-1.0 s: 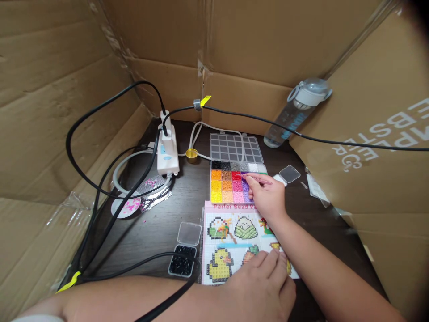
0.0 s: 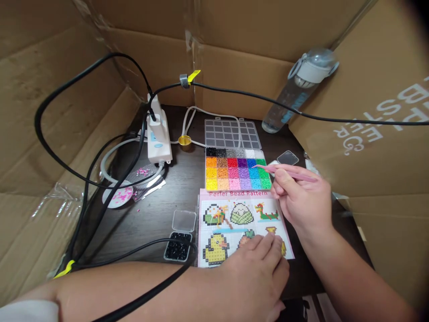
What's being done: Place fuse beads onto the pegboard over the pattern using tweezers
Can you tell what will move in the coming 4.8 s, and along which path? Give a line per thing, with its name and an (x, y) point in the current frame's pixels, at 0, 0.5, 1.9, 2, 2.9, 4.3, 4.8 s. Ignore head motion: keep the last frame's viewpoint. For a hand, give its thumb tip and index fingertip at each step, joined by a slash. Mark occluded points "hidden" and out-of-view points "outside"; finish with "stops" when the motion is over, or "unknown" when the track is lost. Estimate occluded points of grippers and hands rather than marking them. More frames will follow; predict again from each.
pink tweezers: (258, 172) (260, 180) (259, 182) (259, 182) (274, 176) (243, 200) (243, 200)

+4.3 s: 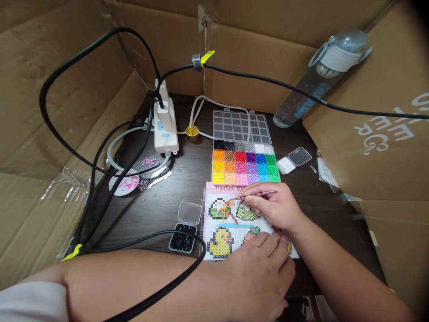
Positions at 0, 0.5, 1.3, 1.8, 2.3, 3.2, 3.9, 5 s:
pink tweezers: (251, 195) (250, 195) (251, 195) (288, 171) (301, 163) (295, 165) (261, 154) (259, 157)
left hand: (295, 303)/(290, 259) (295, 302)/(290, 260) (295, 303)/(290, 259) (296, 304)/(290, 258) (294, 303)/(289, 257) (295, 303)/(289, 258) (287, 303)/(286, 256) (291, 289)/(283, 256)
right hand: (244, 198)/(240, 198) (243, 198)/(240, 197) (243, 198)/(239, 196) (281, 173)/(276, 169) (309, 158)/(304, 162) (303, 162)/(300, 162) (252, 154)/(248, 153) (249, 156)/(246, 155)

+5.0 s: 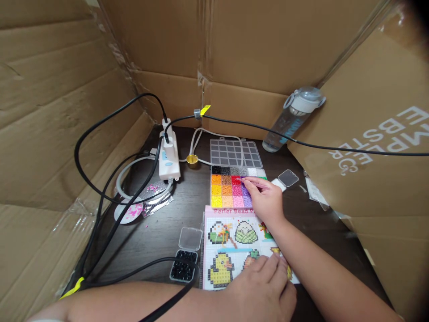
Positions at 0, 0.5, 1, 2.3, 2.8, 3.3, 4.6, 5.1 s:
pink tweezers: (253, 182) (254, 181) (246, 208) (268, 195) (266, 196) (246, 214) stops
left hand: (299, 321)/(287, 283) outside/(289, 283) outside/(294, 286) stops
right hand: (245, 180)/(243, 179) (246, 180)/(244, 179) (239, 210)/(237, 208) (263, 199)/(260, 198) (260, 202)/(258, 200) (239, 220)/(237, 219) (236, 223)/(233, 222) (239, 221)/(237, 220)

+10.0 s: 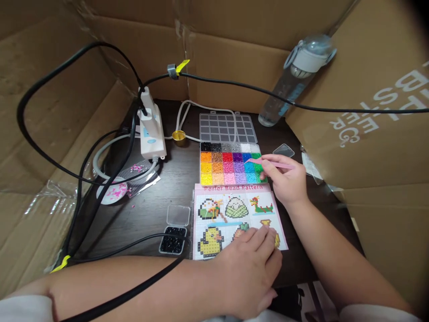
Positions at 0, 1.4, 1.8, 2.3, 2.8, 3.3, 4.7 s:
pink tweezers: (271, 163) (250, 152) (247, 158) (246, 159) (246, 158) (246, 158) (244, 201)
left hand: (283, 296)/(278, 252) (275, 265)/(274, 249) (275, 266)/(275, 250) (277, 268)/(275, 250) (277, 270)/(276, 250) (281, 281)/(275, 250) (283, 296)/(278, 255)
right hand: (263, 161)/(261, 159) (239, 152)/(237, 152) (238, 158)/(234, 157) (237, 159)/(234, 158) (237, 158)/(234, 157) (236, 158)/(234, 158) (230, 203)/(228, 202)

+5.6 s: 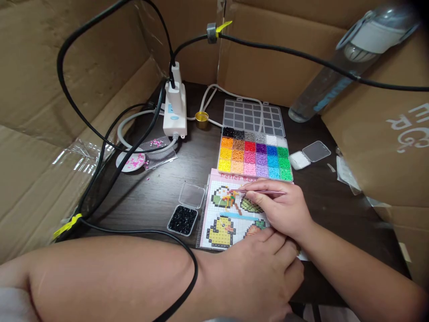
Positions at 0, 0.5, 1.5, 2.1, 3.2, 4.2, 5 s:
pink tweezers: (258, 191) (258, 190) (287, 171) (287, 143) (275, 147) (269, 146) (292, 143)
left hand: (295, 307)/(294, 264) (297, 309)/(295, 264) (218, 155)/(218, 163) (211, 199)/(206, 198) (221, 173)/(202, 187) stops
right hand: (246, 191)/(242, 191) (247, 191)/(244, 190) (275, 170)/(269, 166) (279, 139)/(274, 142) (264, 142)/(262, 143) (256, 143)/(254, 143) (275, 141)/(272, 141)

